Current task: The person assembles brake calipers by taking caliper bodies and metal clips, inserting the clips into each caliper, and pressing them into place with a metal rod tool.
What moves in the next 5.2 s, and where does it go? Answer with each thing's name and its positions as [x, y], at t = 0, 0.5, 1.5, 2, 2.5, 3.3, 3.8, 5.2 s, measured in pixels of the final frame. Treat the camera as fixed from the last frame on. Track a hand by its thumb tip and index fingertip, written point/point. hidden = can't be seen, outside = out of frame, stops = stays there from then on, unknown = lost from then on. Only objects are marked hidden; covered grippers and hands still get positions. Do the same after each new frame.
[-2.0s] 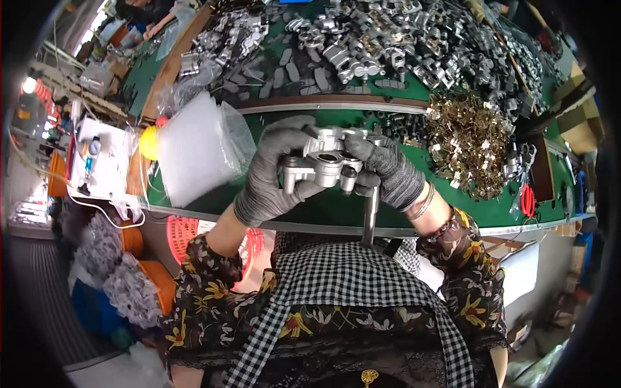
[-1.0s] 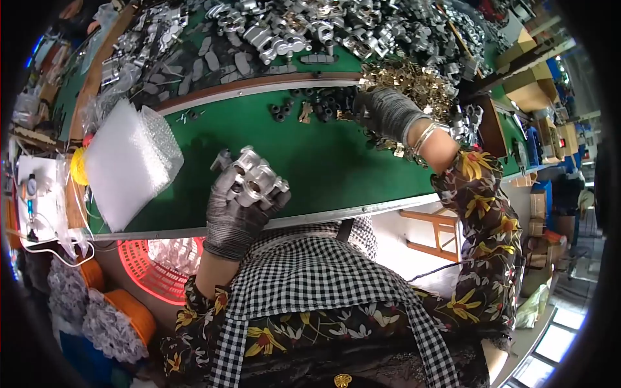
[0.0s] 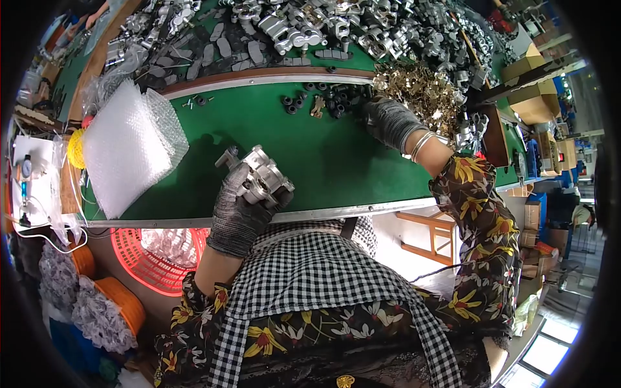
silver brake caliper body: [260, 177] [278, 172] [258, 193] [229, 238] [230, 239] [230, 231] [237, 225] [220, 215]
steel rod tool: hidden [371, 136] [271, 152] [232, 210] [228, 218] hidden hidden [203, 264]
brass spring clip: hidden [297, 167] [252, 188] [237, 235] [238, 235] [235, 225] [239, 217] [221, 212]
left hand: [241, 161]/[259, 157] [276, 150]/[292, 154] [245, 180]/[263, 174] [207, 226]/[234, 220] [207, 225]/[229, 220] [206, 226]/[226, 219] [211, 218]/[229, 215] [190, 224]/[223, 209]
right hand: [370, 124]/[370, 115] [331, 169]/[310, 159] [255, 174]/[254, 162] [230, 212]/[225, 211] [235, 217]/[227, 212] [184, 234]/[175, 232] [184, 221]/[177, 225] [301, 237]/[250, 249]

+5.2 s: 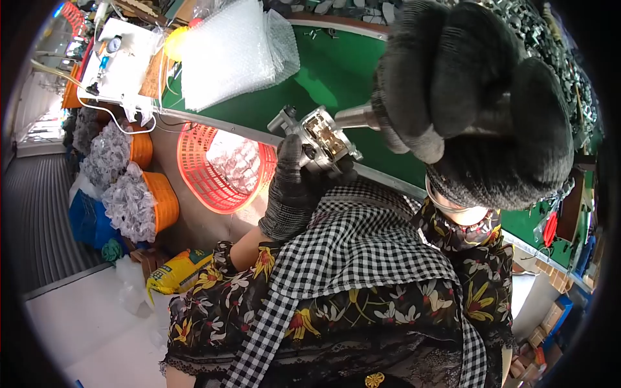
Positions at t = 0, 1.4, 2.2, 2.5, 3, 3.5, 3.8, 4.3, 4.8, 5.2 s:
silver brake caliper body: [323, 139] [547, 49] hidden hidden hidden hidden hidden hidden hidden hidden
steel rod tool: [380, 115] [467, 122] [456, 125] [462, 125] [482, 148] [455, 189] [445, 147] [505, 176] [533, 194] [514, 180]
brass spring clip: [326, 137] [549, 50] hidden hidden hidden hidden hidden hidden hidden hidden
silver brake caliper body: hidden hidden [575, 115] [580, 95] [482, 70] [408, 122] [391, 133] [386, 133] [394, 140] [425, 137]
left hand: [288, 134]/[328, 135] [547, 52]/[541, 35] [571, 109]/[573, 108] unknown
right hand: [554, 105]/[459, 121] [487, 82]/[481, 90] [478, 84]/[469, 82] [487, 82]/[479, 87] [521, 66]/[487, 63] [439, 119]/[416, 127] [417, 150]/[419, 136] [510, 181]/[512, 171] [497, 168]/[495, 151] [498, 143]/[495, 133]

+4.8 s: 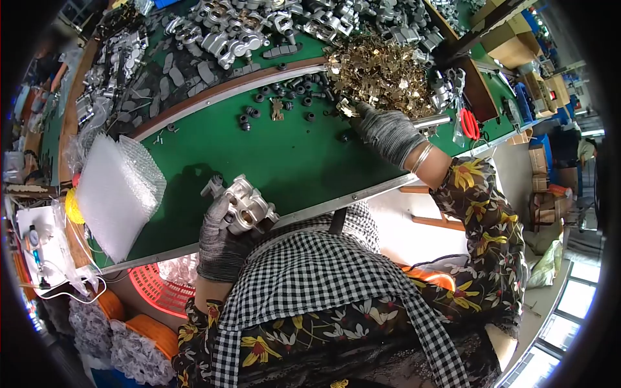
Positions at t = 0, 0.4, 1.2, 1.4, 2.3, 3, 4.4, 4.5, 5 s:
steel rod tool: [419, 123] [361, 156] [250, 164] [253, 167] [228, 197] [226, 220] [183, 261] [182, 277] [182, 275]
silver brake caliper body: [244, 204] [258, 190] [241, 205] [246, 206] [232, 232] [234, 249] [225, 246] [231, 246] [239, 238]
brass spring clip: [347, 109] [306, 152] [238, 202] [247, 203] [235, 231] [238, 247] [226, 245] [232, 244] [226, 242]
left hand: [221, 193]/[242, 181] [239, 177]/[262, 168] [220, 179]/[252, 186] [227, 184]/[249, 189] [207, 215]/[226, 208] [210, 233]/[228, 222] [206, 251]/[222, 234] [218, 250]/[216, 235] [242, 246]/[223, 234]
right hand: [368, 132]/[356, 120] [320, 142]/[315, 132] [242, 187]/[239, 178] [248, 189]/[247, 176] [231, 213]/[226, 205] [235, 226]/[230, 225] [151, 219]/[136, 221] [155, 250]/[137, 247] [156, 269]/[162, 265]

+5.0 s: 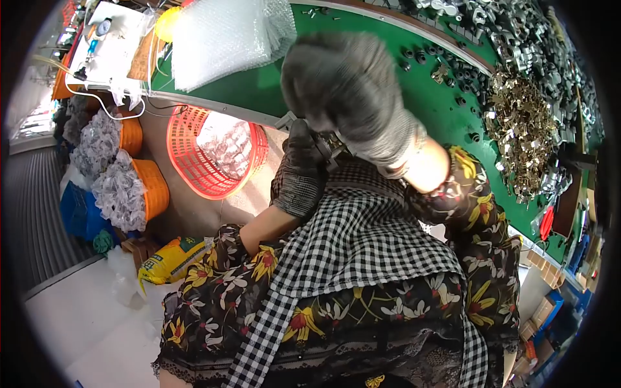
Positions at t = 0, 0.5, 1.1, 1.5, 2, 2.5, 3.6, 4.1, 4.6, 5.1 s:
steel rod tool: [323, 106] [334, 105] [478, 88] [531, 91] [513, 94] [519, 98] [458, 110] [499, 109] [456, 118] [498, 110]
silver brake caliper body: [326, 147] [323, 134] [324, 100] [394, 36] outside hidden hidden hidden hidden hidden
brass spring clip: [328, 137] [326, 129] [329, 96] [396, 31] hidden hidden hidden hidden hidden hidden
silver brake caliper body: hidden hidden hidden hidden hidden hidden [555, 106] hidden [431, 5] [398, 92]
left hand: [322, 157]/[315, 132] [313, 124]/[315, 131] [281, 90]/[323, 71] [379, 6]/[390, 19] outside outside [552, 118]/[551, 100] unknown
right hand: [279, 83]/[279, 90] [316, 9]/[323, 65] [510, 51]/[485, 82] [499, 65]/[487, 72] [508, 70]/[495, 81] [504, 70]/[494, 79] [464, 68]/[457, 66] [492, 69]/[480, 71] [464, 43]/[435, 41] [400, 31]/[404, 43]

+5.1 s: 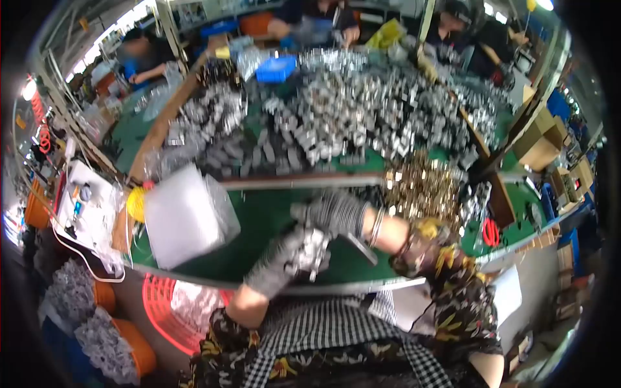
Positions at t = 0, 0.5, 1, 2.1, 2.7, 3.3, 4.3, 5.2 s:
steel rod tool: [354, 241] [370, 254] [346, 207] stops
silver brake caliper body: [308, 249] [286, 257] [258, 256] [293, 253] [297, 258] [298, 260] [291, 250] [312, 248]
small black rubber boot: hidden hidden [314, 208] [286, 223] [294, 228] [297, 230] [282, 229] [301, 224]
left hand: [300, 230]/[318, 234] [263, 241]/[285, 238] [233, 245]/[261, 242] [274, 240]/[301, 242] [284, 245]/[307, 238] [294, 252]/[308, 244] [274, 244]/[292, 236] [294, 237]/[311, 233]
right hand: [294, 215]/[302, 215] [319, 223]/[327, 210] [318, 216]/[313, 209] [291, 226]/[287, 216] [300, 232]/[298, 224] [301, 231]/[302, 222] [392, 183]/[396, 174] [427, 206]/[427, 197]

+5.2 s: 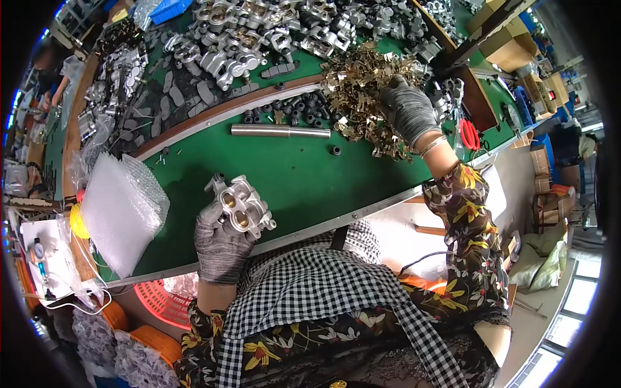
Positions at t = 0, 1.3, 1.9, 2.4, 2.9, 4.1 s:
silver brake caliper body: [243, 206] [248, 210] [259, 207] [260, 204] [252, 211] [293, 184]
small black rubber boot: [219, 178] [225, 184] [238, 181] [238, 179] [230, 185] [276, 149]
left hand: [214, 202]/[237, 185] [223, 201]/[244, 188] [235, 198]/[254, 188] [238, 198]/[253, 188] [237, 204]/[249, 191] [265, 174]/[295, 164]
right hand: [387, 109]/[385, 99] [393, 111]/[396, 106] [389, 144]/[391, 127] [406, 124]/[412, 122] [381, 114]/[376, 103] [399, 86]/[385, 70]

